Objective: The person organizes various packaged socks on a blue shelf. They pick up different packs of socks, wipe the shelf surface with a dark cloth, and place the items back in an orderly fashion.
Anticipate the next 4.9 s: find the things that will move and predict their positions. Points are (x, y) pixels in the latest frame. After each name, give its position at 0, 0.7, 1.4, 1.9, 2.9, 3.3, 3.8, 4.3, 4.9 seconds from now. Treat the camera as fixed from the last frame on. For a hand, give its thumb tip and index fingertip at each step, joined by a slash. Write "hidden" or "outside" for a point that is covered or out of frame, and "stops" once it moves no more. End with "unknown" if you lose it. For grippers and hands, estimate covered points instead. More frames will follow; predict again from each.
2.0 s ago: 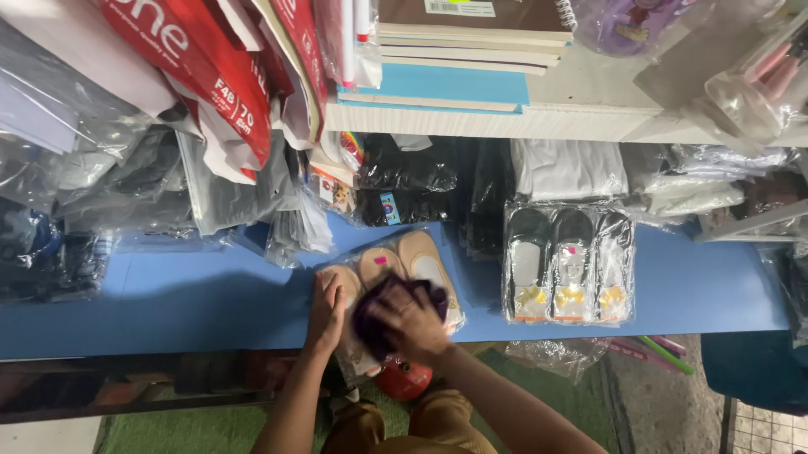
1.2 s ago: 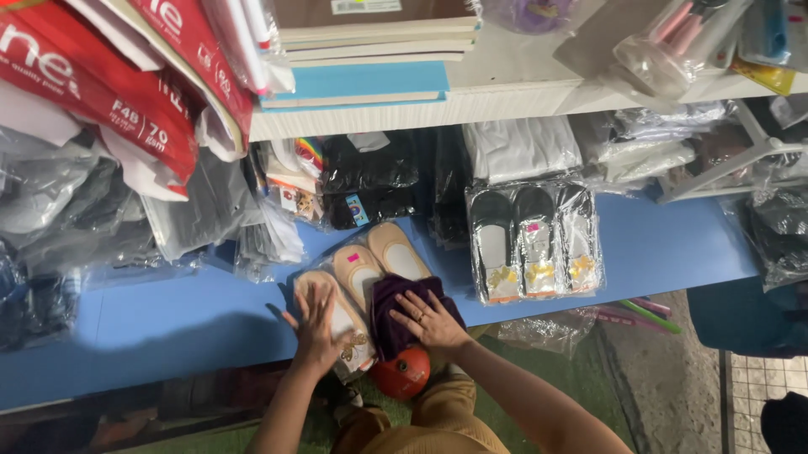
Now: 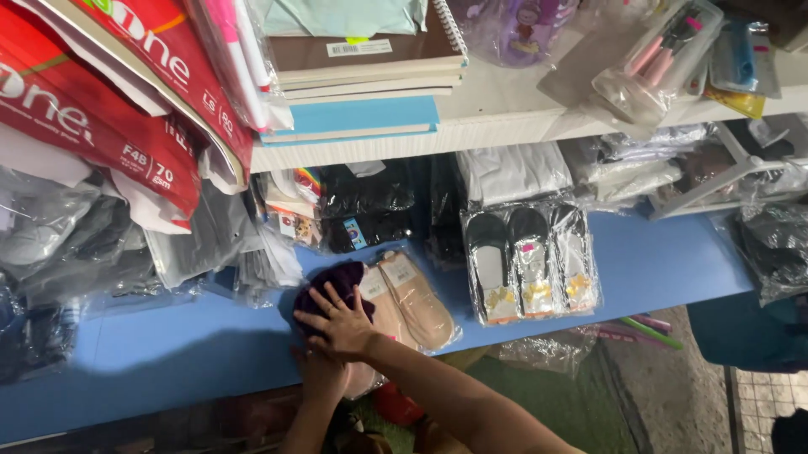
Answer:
dark purple cloth: (328, 296) (372, 284) (386, 315) (399, 293) (524, 333) (559, 346) (629, 327) (644, 355) (518, 313)
pack of beige liner socks: (381, 318) (383, 325) (378, 312) (381, 293) (526, 260) (586, 280) (645, 262) stops
bag of black and white socks: (366, 195) (366, 195) (366, 195) (366, 195) (366, 195) (366, 195) (366, 195) (378, 200) (376, 289)
left hand: (347, 356)/(327, 333) (344, 341)/(342, 317) (342, 361)/(310, 355) (353, 332)/(308, 304) (493, 267)/(454, 244) (565, 305)/(542, 268) (434, 209)/(413, 202) (377, 178)/(372, 185) (363, 310)/(357, 302)
right hand: (310, 340)/(298, 300) (354, 317)/(349, 293) (394, 359)/(380, 343) (424, 332)/(416, 309) (552, 300)/(542, 301) (591, 320)/(561, 303) (656, 288)/(652, 292) (647, 342)/(648, 342) (544, 297)/(521, 288)

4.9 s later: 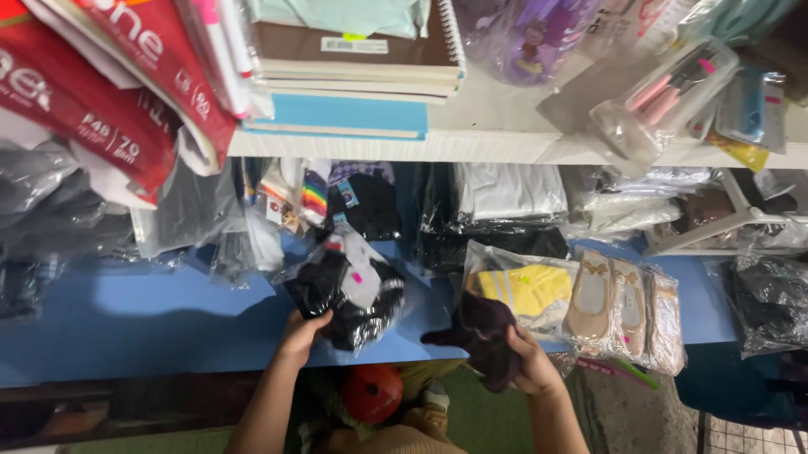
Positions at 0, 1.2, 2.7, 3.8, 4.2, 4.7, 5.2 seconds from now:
dark purple cloth: (482, 338) (346, 280) (337, 315) (337, 337) (386, 275) (333, 288) (354, 343)
bag of black and white socks: (346, 290) (320, 332) (368, 320) (359, 317) (350, 331) (353, 329) (354, 324)
left hand: (330, 310)/(326, 301) (323, 347)/(260, 308) (314, 299)/(312, 299) (345, 396)/(348, 387) (335, 366)/(318, 357) (327, 357)/(318, 362) (347, 387)/(347, 382)
right hand: (511, 326)/(490, 313) (360, 285)/(358, 270) (325, 291)/(331, 276) (336, 371)/(320, 337) (388, 270)/(388, 256) (321, 307)/(312, 282) (359, 381)/(338, 347)

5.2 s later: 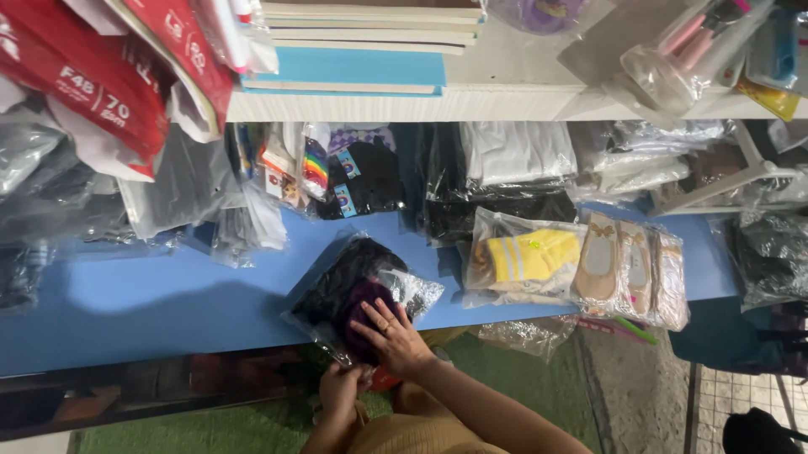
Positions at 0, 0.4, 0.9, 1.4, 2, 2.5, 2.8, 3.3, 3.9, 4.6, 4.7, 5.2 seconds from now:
dark purple cloth: (367, 318) (421, 271) (454, 301) (555, 367) (531, 328) (488, 340) (431, 303) (357, 258) (428, 268) (334, 272) (338, 262) (403, 237)
bag of black and white socks: (362, 300) (352, 303) (363, 286) (556, 268) (543, 236) stops
rainbow striped sock pack: (316, 164) (316, 164) (316, 164) (316, 164) (316, 152) (342, 181) (358, 285) (345, 291) (360, 289) (346, 279) (346, 276) (347, 270)
left hand: (359, 362)/(359, 357) (361, 362)/(338, 356) (356, 341)/(386, 322) (529, 207)/(520, 213) (353, 165)/(322, 154) (338, 196)/(322, 188) (335, 286)/(310, 265) (354, 311)/(319, 283) (348, 340)/(345, 300) (348, 320)/(322, 289) (343, 320)/(316, 296) (353, 312)/(341, 279)
right hand: (375, 354)/(353, 322) (421, 291)/(418, 259) (465, 298)/(463, 272) (581, 357)/(588, 341) (550, 322)/(547, 307) (512, 333)/(503, 315) (444, 298)/(434, 283) (345, 283)/(341, 253) (447, 255)/(439, 250) (317, 312)/(305, 281) (328, 300)/(315, 270) (411, 229)/(410, 214)

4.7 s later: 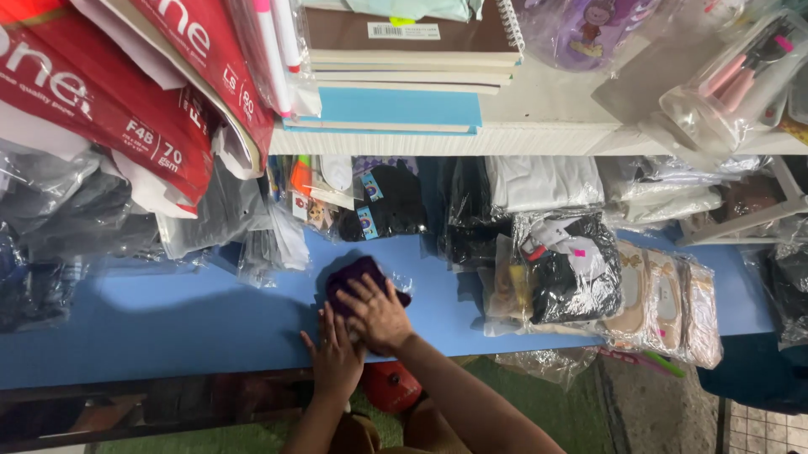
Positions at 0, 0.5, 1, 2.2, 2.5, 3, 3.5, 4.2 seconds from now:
dark purple cloth: (361, 290) (426, 267) (364, 332) (442, 314) (449, 333) (443, 330) (444, 325) (378, 246)
rainbow striped sock pack: (366, 300) (368, 296) (366, 295) (365, 298) (363, 292) (308, 316) (316, 319) (316, 319)
left hand: (363, 347)/(337, 321) (373, 341)/(363, 307) (317, 296)/(337, 286) (373, 357)/(369, 339) (352, 333)/(357, 319) (301, 321)/(272, 304) (382, 205)/(386, 184) (332, 195)/(331, 180)
right hand: (350, 328)/(338, 297) (435, 259)/(433, 243) (362, 368)/(343, 355) (452, 327)/(442, 303) (462, 342)/(454, 321) (457, 324)/(452, 311) (463, 318)/(455, 309) (398, 225)/(384, 224)

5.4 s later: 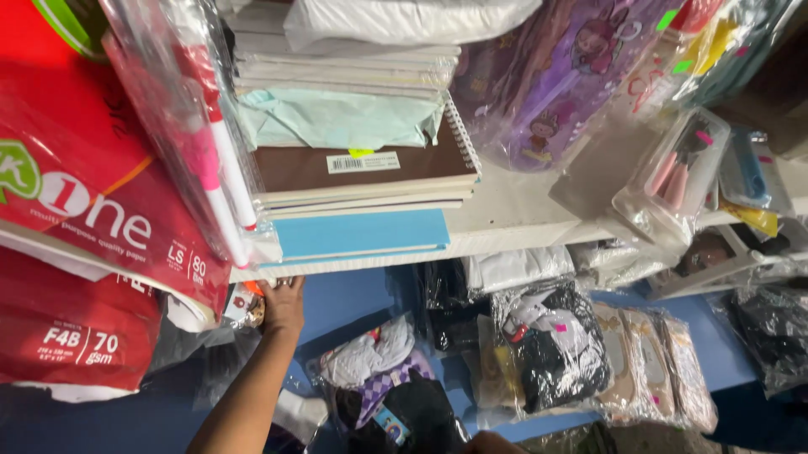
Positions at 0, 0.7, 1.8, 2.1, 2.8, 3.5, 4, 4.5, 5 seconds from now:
dark purple cloth: hidden hidden (391, 290) (390, 296) (406, 329) outside (383, 435) (399, 340) (404, 359)
bag of black, purple and white socks: (385, 391) (374, 380) (399, 408) (395, 407) (321, 428) (368, 415) (398, 412) (391, 425) (394, 437)
cartoon print sock pack: (245, 304) (255, 302) (290, 285) stops
left hand: (294, 300)/(297, 268) (297, 301)/(309, 268) outside outside outside outside outside outside (352, 345)/(337, 353)
right hand: (463, 453)/outside (327, 245)/(322, 232) (386, 301)/(392, 298) (395, 310)/(401, 300) (408, 355)/(404, 340) outside outside/(360, 438) (403, 346)/(407, 334) (416, 356)/(412, 334)

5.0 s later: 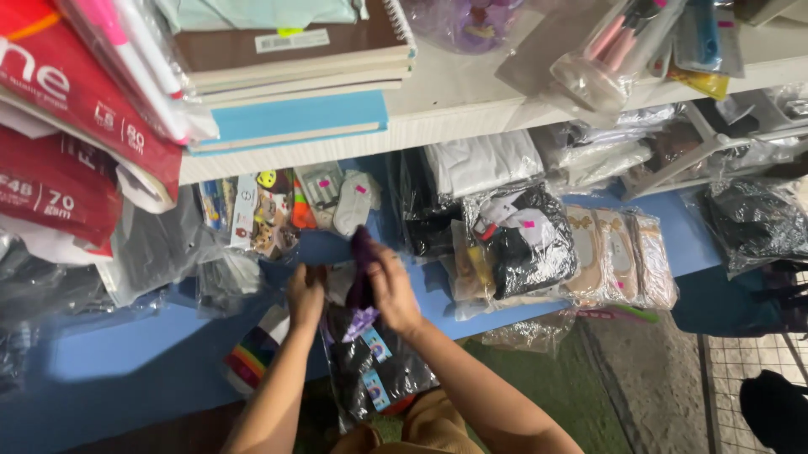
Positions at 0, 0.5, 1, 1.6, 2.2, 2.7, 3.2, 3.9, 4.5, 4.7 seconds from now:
dark purple cloth: (362, 267) (390, 253) (376, 237) (311, 277) (347, 275) (332, 332) (355, 373) (422, 279) (327, 320) (291, 350)
bag of black, purple and white socks: (376, 347) (371, 341) (353, 334) (348, 345) (348, 337) (360, 328) (358, 325) (343, 294) (370, 345) (369, 344)
left hand: (327, 268)/(315, 278) (340, 288)/(346, 287) (277, 358)/(288, 355) (310, 396)/(302, 394) (331, 363)/(323, 361) (318, 362)/(317, 351) (321, 364)/(326, 355) (298, 319)/(267, 314) (302, 342)/(311, 334) (293, 352)/(291, 322)
right hand: (373, 263)/(369, 245) (397, 244)/(395, 236) (382, 218)/(379, 221) (312, 255)/(320, 258) (344, 281)/(343, 264) (338, 361)/(324, 330) (364, 396)/(346, 367) (390, 283)/(404, 264) (321, 369)/(320, 313) (291, 387)/(269, 350)

